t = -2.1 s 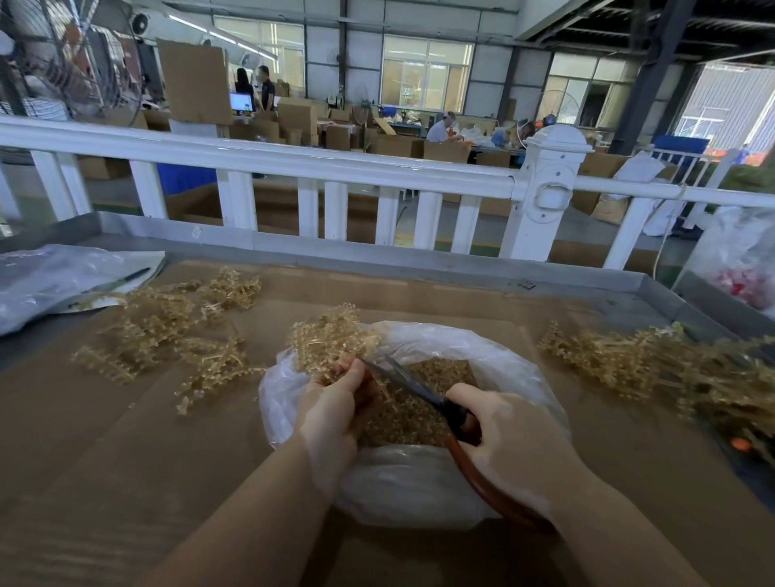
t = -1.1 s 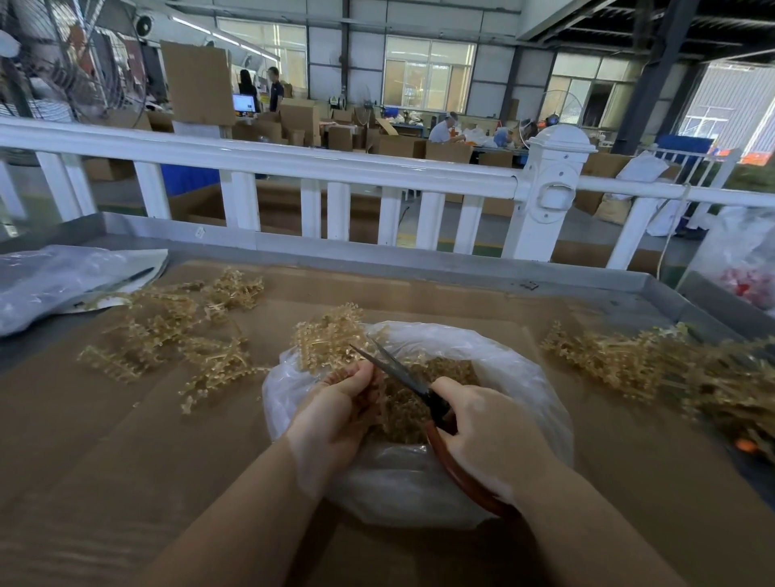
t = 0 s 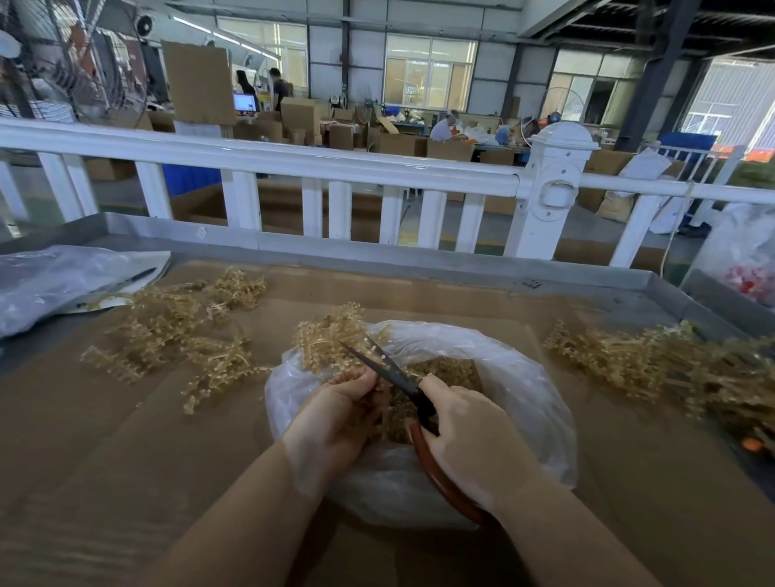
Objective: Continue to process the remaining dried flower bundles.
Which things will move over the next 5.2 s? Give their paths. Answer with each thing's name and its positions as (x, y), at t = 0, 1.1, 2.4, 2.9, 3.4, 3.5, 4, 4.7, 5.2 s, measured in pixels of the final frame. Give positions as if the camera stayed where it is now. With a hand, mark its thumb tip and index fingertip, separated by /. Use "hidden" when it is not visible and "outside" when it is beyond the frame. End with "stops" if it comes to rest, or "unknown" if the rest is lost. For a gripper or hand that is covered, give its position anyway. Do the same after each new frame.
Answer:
red-handled scissors: (423, 405) (428, 404) (433, 406) (433, 404) (433, 402) (433, 401) (432, 400) (442, 394) (438, 398)
golden dried flower sprig: (381, 385) (390, 405) (393, 409) (393, 407) (395, 400) (395, 399) (397, 399) (400, 383) (404, 381)
left hand: (382, 379)/(388, 372) (396, 384)/(398, 378) (398, 387)/(394, 383) (398, 386)/(397, 384) (402, 389)/(402, 387) (402, 388)/(402, 386) (403, 389)/(406, 388) (388, 385)/(396, 373) (383, 393)/(404, 389)
right hand: (405, 407)/(412, 399) (397, 410)/(420, 411) (413, 406)/(423, 411) (412, 402)/(424, 410) (402, 398)/(418, 405) (401, 397)/(416, 401) (407, 396)/(417, 403) (413, 388)/(421, 384) (417, 398)/(420, 381)

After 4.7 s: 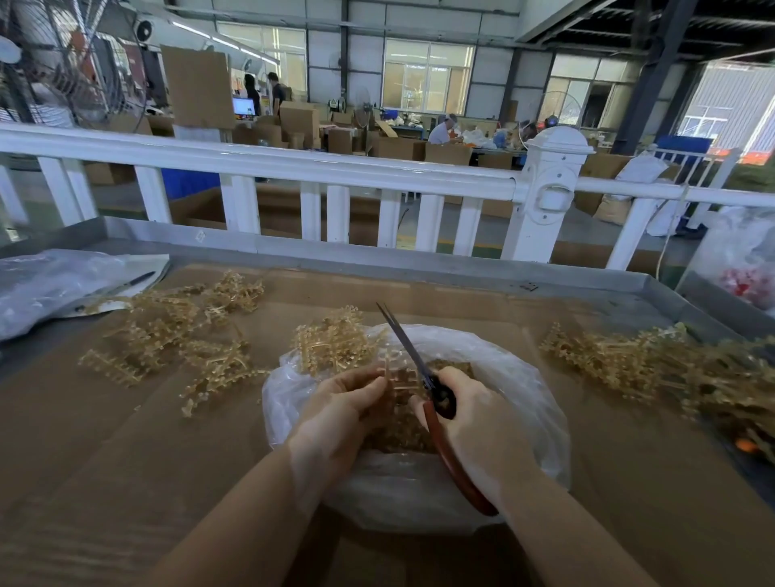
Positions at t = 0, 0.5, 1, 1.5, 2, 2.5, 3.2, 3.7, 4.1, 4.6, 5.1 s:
red-handled scissors: (438, 396) (435, 400) (435, 404) (435, 403) (452, 380) (440, 386) (449, 402) (427, 409) (433, 408) (452, 381) (453, 366)
golden dried flower sprig: (397, 385) (401, 383) (403, 373) (403, 380) (421, 372) (416, 366) (410, 353) (386, 333) (386, 332) (394, 336) (413, 358)
left hand: (386, 387)/(393, 375) (381, 395)/(401, 391) (380, 391)/(384, 378) (387, 400)/(402, 370) (415, 400)/(419, 359) (416, 389)/(423, 361) (405, 383)/(395, 341) (382, 371)/(380, 339) (374, 369)/(368, 336) (392, 380)/(384, 345) (404, 390)/(409, 353)
right hand: (410, 390)/(418, 386) (414, 400)/(417, 383) (410, 408)/(416, 391) (407, 412)/(415, 401) (432, 385)/(430, 374) (419, 386)/(418, 382) (413, 402)/(430, 410) (391, 420)/(412, 409) (399, 418)/(420, 413) (416, 377)/(426, 374) (425, 385)/(428, 362)

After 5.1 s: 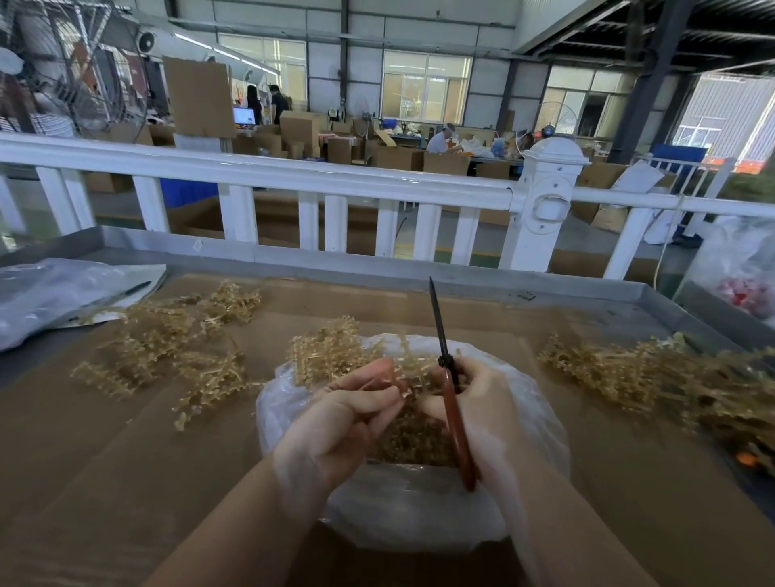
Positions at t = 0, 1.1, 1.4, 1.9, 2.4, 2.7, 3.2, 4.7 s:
red-handled scissors: (449, 379) (431, 429) (429, 434) (429, 433) (430, 437) (430, 438) (428, 440) (430, 431)
golden dried flower sprig: (409, 372) (390, 347) stops
left hand: (400, 405)/(404, 367) (385, 404)/(373, 367) (379, 402)/(371, 369) (387, 407)/(376, 377) (387, 411)/(370, 390) (386, 411)/(367, 391) (389, 414)/(373, 390) (376, 390)/(370, 365)
right hand: (422, 398)/(425, 376) (394, 437)/(420, 429) (391, 448)/(422, 438) (392, 438)/(419, 438) (392, 443)/(424, 447) (392, 447)/(428, 453) (393, 454)/(417, 441) (393, 443)/(419, 429)

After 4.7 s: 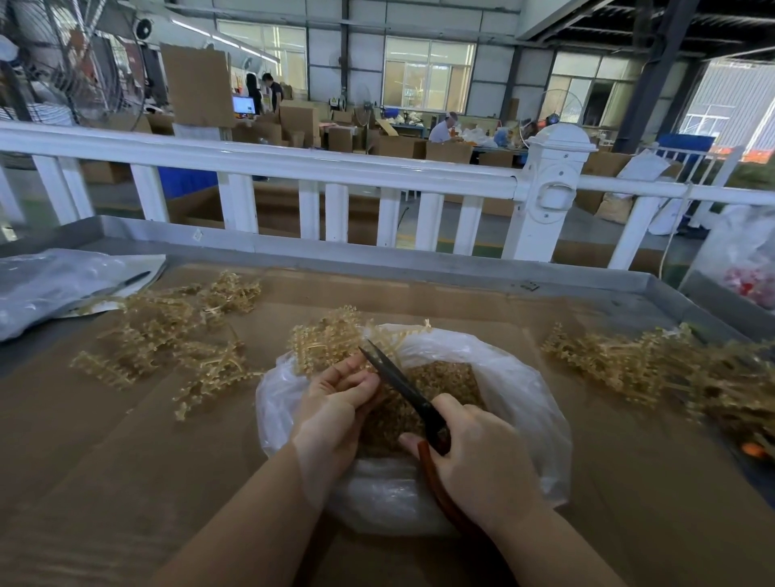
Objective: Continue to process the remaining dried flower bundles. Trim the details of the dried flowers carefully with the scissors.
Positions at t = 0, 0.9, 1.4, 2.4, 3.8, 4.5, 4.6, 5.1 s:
golden dried flower sprig: (390, 341) (389, 344) (389, 344) (396, 345) (390, 351) (393, 354) stops
left hand: (377, 380)/(371, 355) (379, 386)/(370, 361) (383, 386)/(370, 363) (380, 382)/(363, 360) (374, 379)/(377, 372) (377, 386)/(382, 382) (378, 387)/(381, 384) (372, 383)/(374, 378)

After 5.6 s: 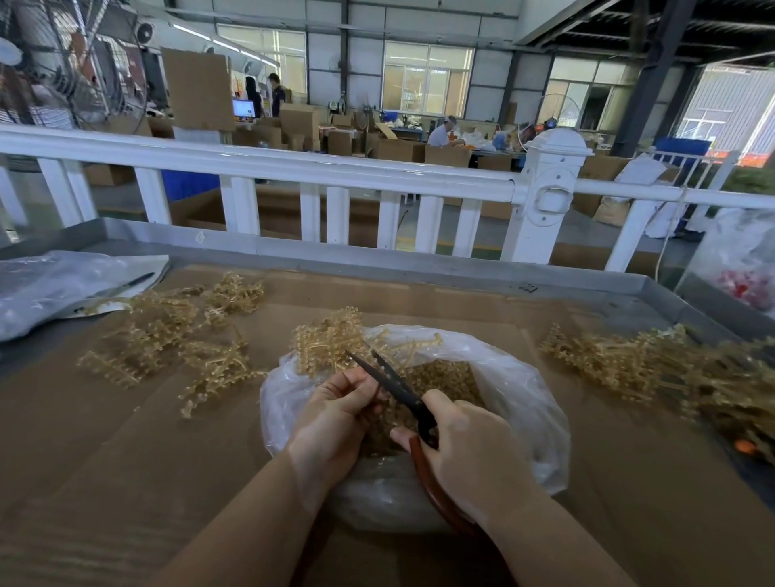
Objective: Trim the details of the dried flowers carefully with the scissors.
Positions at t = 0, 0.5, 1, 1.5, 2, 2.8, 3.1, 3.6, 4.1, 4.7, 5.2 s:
red-handled scissors: (425, 419) (425, 420) (425, 420) (425, 416) (450, 389) (424, 367) (422, 382) (463, 372) (459, 389) (461, 387) (450, 406)
golden dried flower sprig: (397, 353) (398, 355) (398, 358) (399, 362) (402, 358) (393, 359) (371, 384) (390, 357) (400, 372) (379, 386) (378, 366)
left hand: (381, 386)/(378, 383) (381, 385)/(379, 380) (383, 387)/(379, 384) (391, 393)/(387, 388) (379, 374)/(380, 369) (362, 323)/(401, 345) (388, 367)/(408, 369) (381, 350)/(385, 362) (406, 387)/(399, 377) (398, 364)/(389, 362) (387, 361)/(380, 348)
right hand: (387, 427)/(417, 421) (388, 423)/(420, 427) (390, 418)/(422, 427) (386, 411)/(418, 426) (416, 395)/(432, 397) (407, 373)/(406, 359) (422, 396)/(418, 369) (431, 373)/(443, 365) (426, 389)/(438, 375) (424, 388)/(438, 385) (416, 408)/(436, 415)

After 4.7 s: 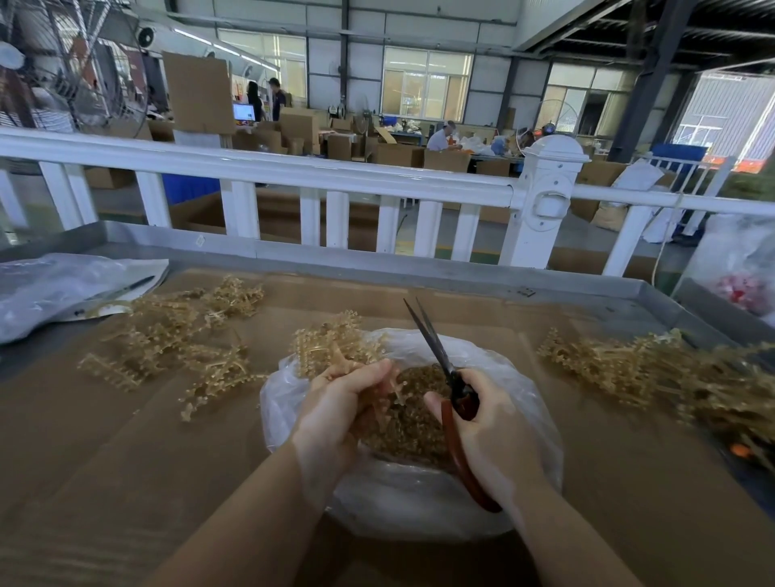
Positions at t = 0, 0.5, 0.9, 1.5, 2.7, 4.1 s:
red-handled scissors: (460, 391) (449, 409) (443, 414) (440, 417) (442, 408) (434, 415)
golden dried flower sprig: (379, 390) (378, 369) (377, 371) (377, 374) (375, 372) (378, 379)
left hand: (398, 367)/(389, 365) (387, 365)/(380, 351) (390, 372)/(383, 356) (390, 371)/(381, 358) (392, 369)/(392, 357) (386, 374)/(384, 361)
right hand: (423, 391)/(437, 388) (416, 412)/(435, 418) (408, 416)/(426, 414) (400, 418)/(429, 428) (406, 403)/(433, 423) (398, 419)/(422, 421)

